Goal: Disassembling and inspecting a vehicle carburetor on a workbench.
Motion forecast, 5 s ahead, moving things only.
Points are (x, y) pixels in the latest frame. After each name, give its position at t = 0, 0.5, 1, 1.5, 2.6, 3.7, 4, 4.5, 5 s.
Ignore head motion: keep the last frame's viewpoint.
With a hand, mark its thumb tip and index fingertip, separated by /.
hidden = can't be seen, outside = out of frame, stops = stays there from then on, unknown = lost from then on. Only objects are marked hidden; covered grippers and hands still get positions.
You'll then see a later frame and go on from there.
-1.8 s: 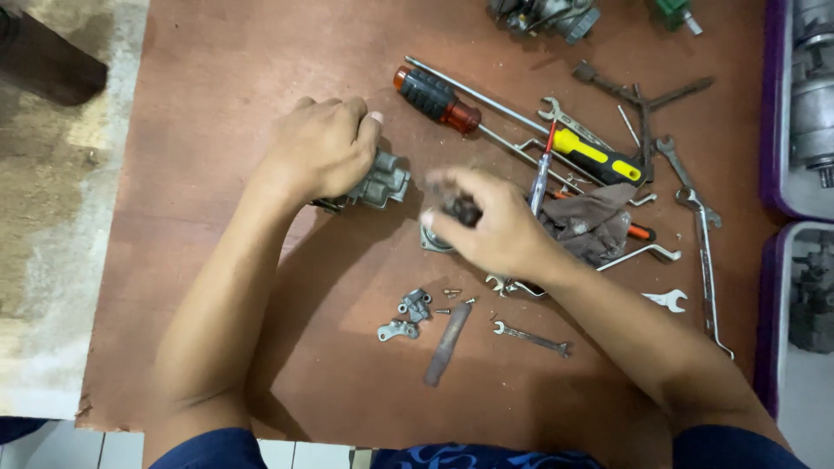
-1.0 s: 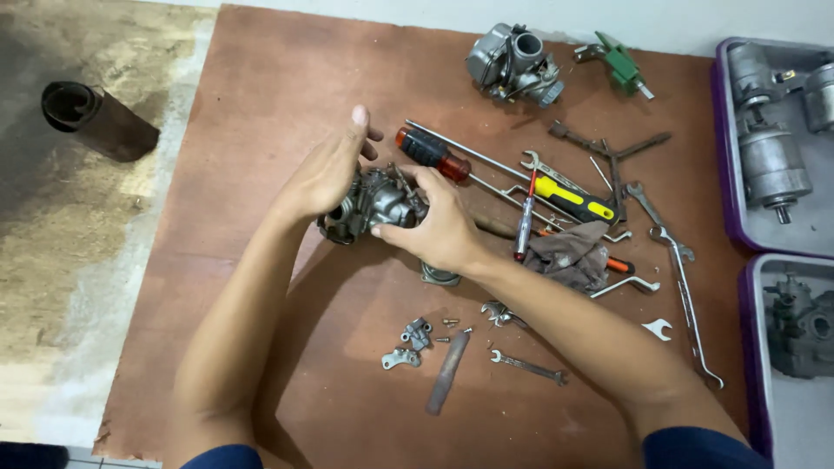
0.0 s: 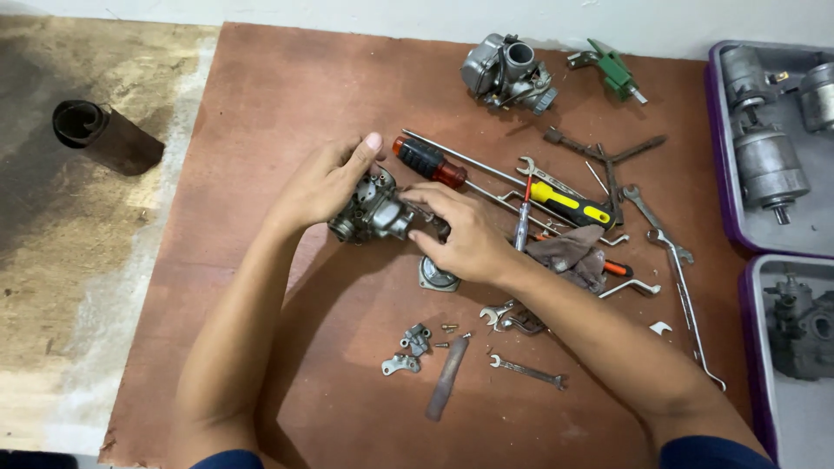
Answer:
grey metal carburetor body: (370, 211) (370, 213) (348, 220) (350, 225) (356, 240) (330, 233) (333, 235) (340, 241) (344, 239)
short dark-handled screwdriver: (431, 221) (433, 215) (413, 218) (404, 221) (410, 245) (420, 229) (417, 244) (424, 250) (423, 242)
left hand: (375, 139)/(371, 180) (382, 151)/(373, 178) (370, 148)/(359, 185) (381, 161)/(353, 187) (398, 185)/(372, 198) (370, 152)/(349, 199) (370, 158)/(346, 201) (386, 168)/(351, 209) (378, 163)/(343, 210)
right hand: (410, 236)/(404, 197) (408, 232)/(403, 197) (396, 243)/(390, 206) (393, 243)/(392, 204) (398, 258)/(404, 237) (423, 246)/(401, 212) (419, 256)/(396, 222) (425, 264)/(400, 234) (420, 250)/(400, 227)

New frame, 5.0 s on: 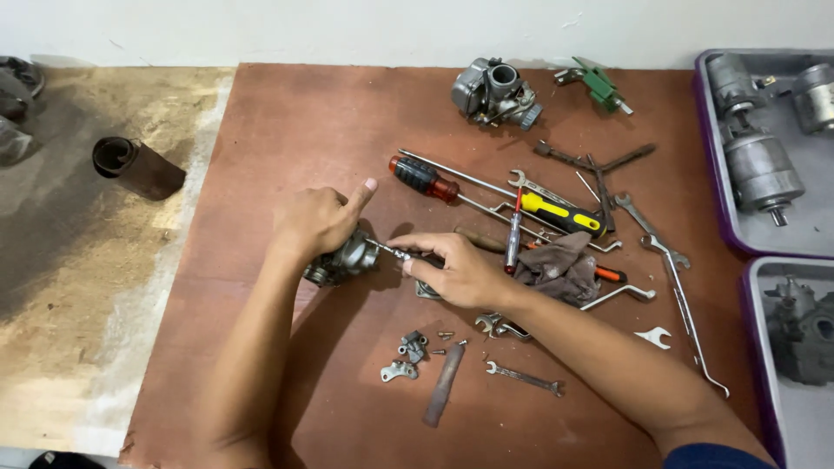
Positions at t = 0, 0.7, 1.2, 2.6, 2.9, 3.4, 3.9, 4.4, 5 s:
short dark-handled screwdriver: (412, 258) (403, 254) (406, 262) (384, 249) (399, 258) (400, 253) (394, 257) (373, 250) (401, 253)
right hand: (409, 266)/(390, 245) (400, 256)/(380, 239) (400, 254)/(385, 243) (389, 251)/(386, 237) (399, 263)/(383, 242) (394, 260)/(381, 247) (403, 267)/(383, 244) (397, 267)/(377, 249) (403, 254)/(397, 251)

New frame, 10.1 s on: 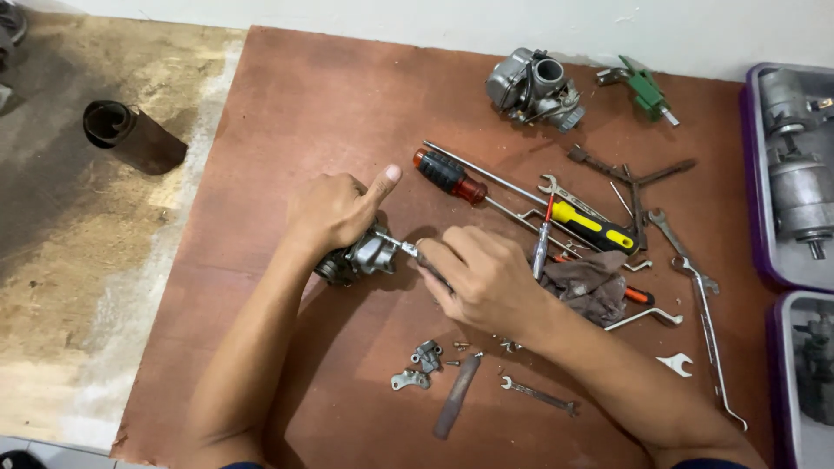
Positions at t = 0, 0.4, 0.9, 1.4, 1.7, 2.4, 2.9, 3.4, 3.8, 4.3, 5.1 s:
short dark-handled screwdriver: (421, 258) (416, 252) (427, 257) (420, 248) (443, 233) (439, 247) (425, 248) (419, 254) (420, 250) stops
left hand: (399, 173)/(366, 231) (401, 173)/(367, 230) (401, 175)/(366, 230) (405, 176)/(372, 231) (400, 174)/(369, 228) (406, 177)/(377, 233) (404, 187)/(376, 230) (402, 231)/(397, 219) (376, 306)/(396, 223) (375, 303)/(384, 231) (376, 302)/(381, 229)
right hand: (419, 264)/(423, 243) (424, 261)/(426, 246) (421, 267)/(428, 244) (427, 257)/(429, 240) (432, 248)/(439, 231) (412, 275)/(408, 251) (399, 256)/(401, 250) (392, 261)/(399, 256) (397, 259)/(400, 256) (399, 257)/(399, 258) (401, 255)/(407, 257)

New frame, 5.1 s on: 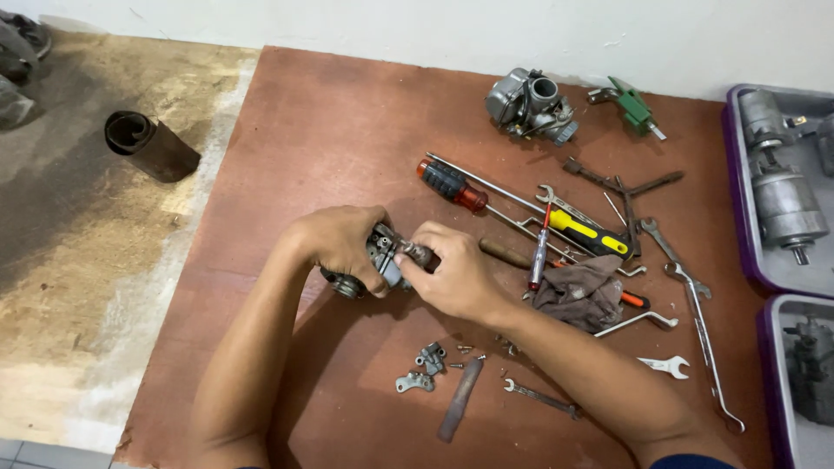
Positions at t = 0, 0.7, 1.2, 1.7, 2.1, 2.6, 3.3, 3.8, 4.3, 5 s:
grey metal carburetor body: (369, 263) (369, 262) (369, 263) (370, 265) (372, 263) (376, 254) (389, 234) (391, 252) stops
short dark-handled screwdriver: (416, 251) (431, 253) (425, 243) (433, 292) (434, 309) (420, 253) (429, 248) (420, 268) (460, 253) (445, 268)
left hand: (378, 304)/(382, 235) (379, 304)/(381, 236) (380, 304)/(383, 237) (380, 303)/(383, 237) (379, 302)/(385, 238) (379, 294)/(388, 227) (372, 280)/(401, 199) (368, 296)/(389, 229) (373, 289)/(385, 229) (374, 292)/(387, 234)
right hand: (402, 257)/(409, 259) (408, 253)/(408, 260) (403, 264)/(409, 260) (428, 314)/(438, 309) (433, 323)/(436, 314) (393, 279)/(403, 236) (400, 268)/(418, 222) (397, 285)/(405, 245) (457, 273)/(453, 250) (448, 285)/(431, 270)

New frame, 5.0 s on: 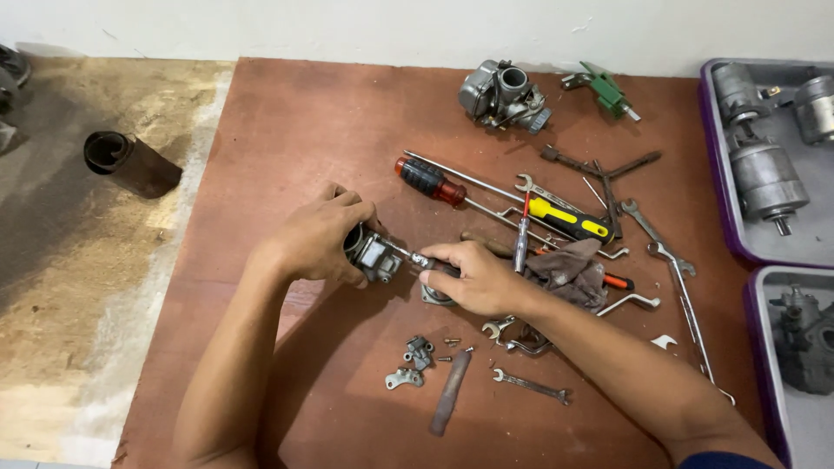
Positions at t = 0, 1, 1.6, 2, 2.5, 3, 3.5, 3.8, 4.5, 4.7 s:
grey metal carburetor body: (373, 255) (374, 257) (379, 258) (384, 242) stops
short dark-handled screwdriver: (427, 263) (425, 266) (425, 263) (428, 234) (424, 231) (414, 232) (418, 232) (419, 218) (416, 220) (418, 228)
left hand: (359, 291)/(369, 233) (358, 290)/(370, 235) (362, 289)/(368, 237) (378, 274)/(371, 222) (377, 276)/(372, 224) (378, 275)/(372, 223) (377, 275)/(371, 223) (375, 275)/(370, 224) (397, 264)/(374, 225) (394, 269)/(374, 220)
right hand: (430, 279)/(413, 266) (418, 271)/(409, 260) (416, 268)/(423, 257) (421, 239)/(422, 232) (425, 240)/(432, 225) (415, 240)/(416, 228) (416, 240)/(412, 227) (400, 232)/(401, 232) (396, 230)/(396, 227) (397, 246)/(396, 239)

